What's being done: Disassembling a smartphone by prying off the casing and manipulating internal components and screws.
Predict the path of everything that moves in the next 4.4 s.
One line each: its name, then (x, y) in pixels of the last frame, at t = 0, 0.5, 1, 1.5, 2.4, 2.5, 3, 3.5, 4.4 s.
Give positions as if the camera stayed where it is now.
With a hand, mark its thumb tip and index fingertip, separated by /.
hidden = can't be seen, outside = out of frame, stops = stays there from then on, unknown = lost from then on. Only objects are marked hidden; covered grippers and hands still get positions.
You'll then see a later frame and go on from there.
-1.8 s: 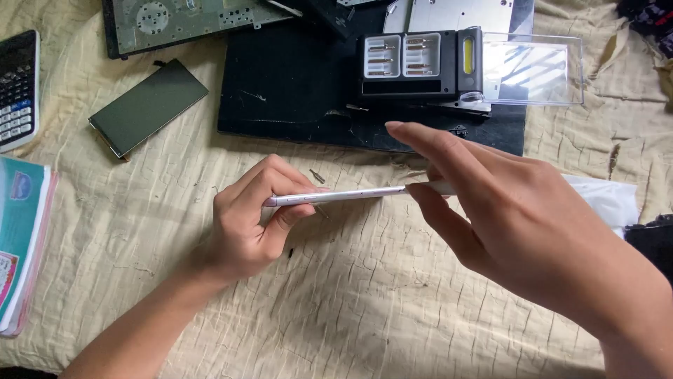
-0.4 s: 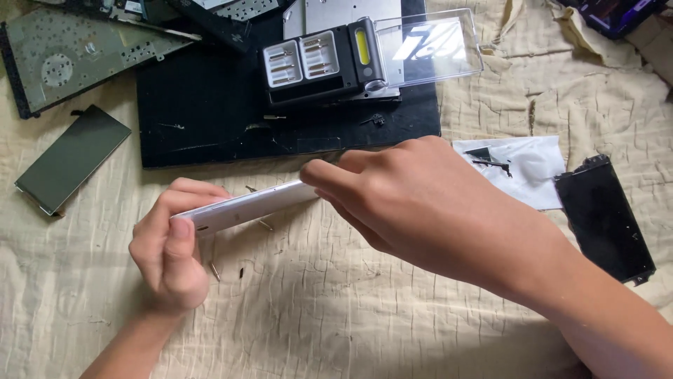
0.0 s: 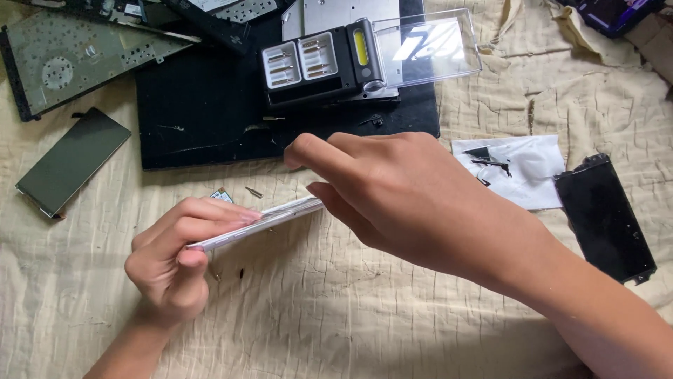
pink Samsung smartphone: (271, 219) (287, 234) (286, 229) (286, 213) (288, 227) (289, 228) (299, 236) (303, 238) (321, 226)
silver precision screwdriver: hidden hidden hidden (295, 198) (281, 284) (281, 285) (281, 294) (281, 302) (284, 285)
left hand: (194, 256)/(236, 236) (221, 283)/(255, 247) (228, 275)/(260, 242) (237, 230)/(273, 203) (232, 257)/(262, 230) (228, 264)/(260, 233) (246, 269)/(266, 248) (259, 270)/(270, 257) (266, 250)/(275, 238)
right hand: (325, 183)/(297, 164) (323, 203)/(343, 199) (344, 214)/(351, 222) (305, 190)/(298, 195) (236, 256)/(240, 241) (232, 270)/(238, 251) (237, 255)/(255, 253) (241, 263)/(272, 261) (269, 232)/(271, 245)

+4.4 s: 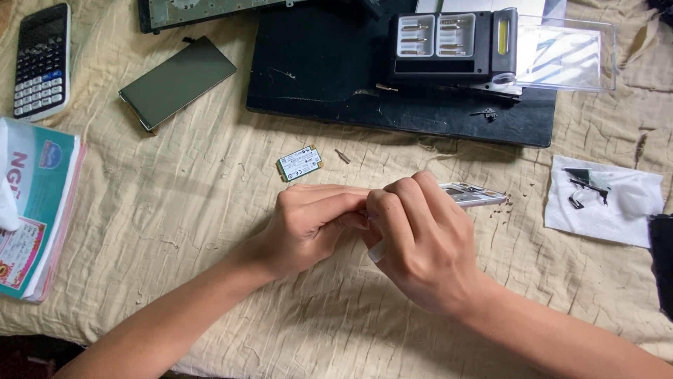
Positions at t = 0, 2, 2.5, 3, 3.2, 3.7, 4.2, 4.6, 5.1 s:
pink Samsung smartphone: (433, 201) (420, 186) (421, 187) (388, 188) (389, 194) (404, 180) (402, 172) (397, 176) (394, 176)
silver precision screwdriver: (380, 249) hidden hidden hidden (567, 192) (539, 201) (549, 212) (557, 215) (537, 215)
left hand: (368, 212)/(381, 202) (352, 195)/(367, 182) (352, 200)/(368, 185) (314, 158)/(326, 166) (315, 148)/(326, 162) (341, 184)/(331, 118) (349, 193)/(336, 116) (347, 191)/(337, 134) (345, 192)/(334, 141)

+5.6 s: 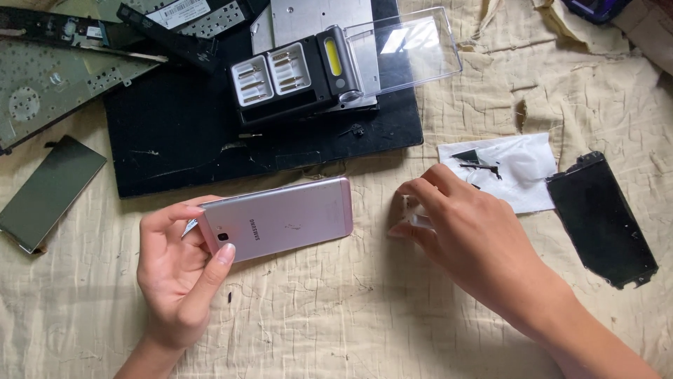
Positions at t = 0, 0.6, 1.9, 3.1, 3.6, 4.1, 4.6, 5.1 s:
silver precision screwdriver: (422, 221) (402, 226) (452, 203) (430, 201) (424, 212) (413, 217) (408, 215) (406, 217)
left hand: (227, 253)/(197, 216) (225, 252)/(198, 223) (225, 250)/(202, 223) (224, 249)/(206, 222) (225, 252)/(204, 221) (216, 250)/(203, 219) (207, 250)/(204, 219) (208, 250)/(203, 220)
right hand: (401, 232)/(403, 212) (420, 218)/(411, 216) (454, 203)/(419, 182) (431, 204)/(432, 207) (403, 227)/(413, 209) (410, 219)/(420, 216) (419, 215)/(410, 214) (431, 217)/(417, 223)

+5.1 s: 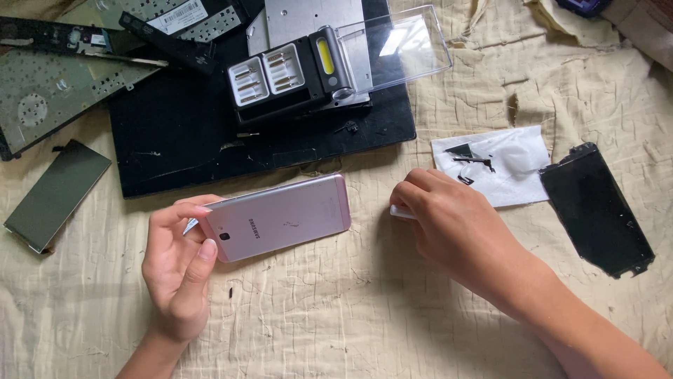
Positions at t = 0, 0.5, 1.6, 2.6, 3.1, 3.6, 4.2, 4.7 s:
silver precision screwdriver: (402, 212) (401, 209) (413, 199) (418, 200) stops
right hand: (426, 210)/(413, 217) (430, 215)/(404, 210) (425, 204)/(400, 187) (421, 200)/(394, 181) (434, 202)/(395, 182) (414, 202)/(394, 180) stops

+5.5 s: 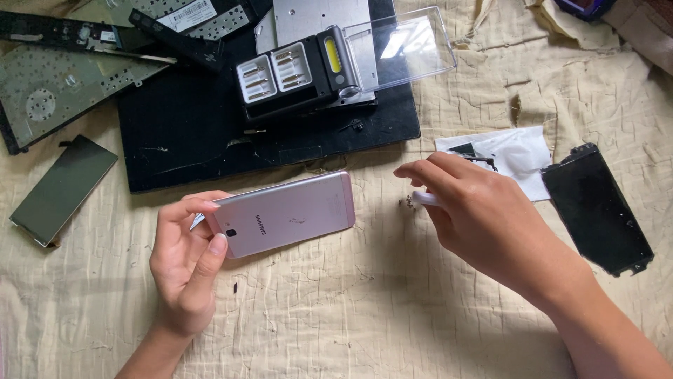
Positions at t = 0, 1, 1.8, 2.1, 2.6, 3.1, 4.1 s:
silver precision screwdriver: (425, 198) (409, 205) (401, 203) (406, 200) (413, 200) stops
right hand: (428, 200)/(404, 177) (410, 209)/(408, 201) (417, 206)/(414, 213) (427, 204)/(417, 211) (428, 207)/(427, 217) (426, 207)/(419, 215) (424, 204)/(408, 204)

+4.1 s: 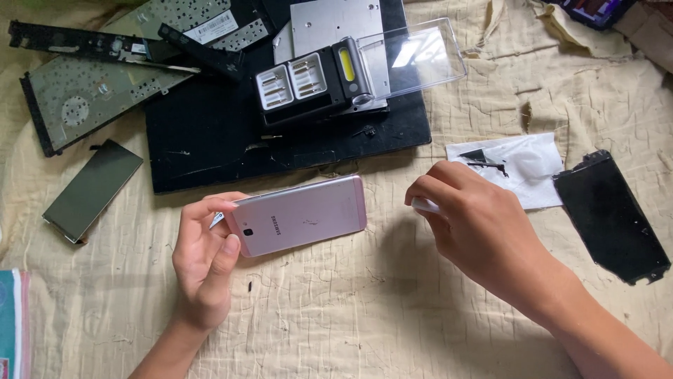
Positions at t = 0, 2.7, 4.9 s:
silver precision screwdriver: (425, 205) outside hidden
right hand: (435, 207)/(419, 207) outside (427, 341)/(444, 377)

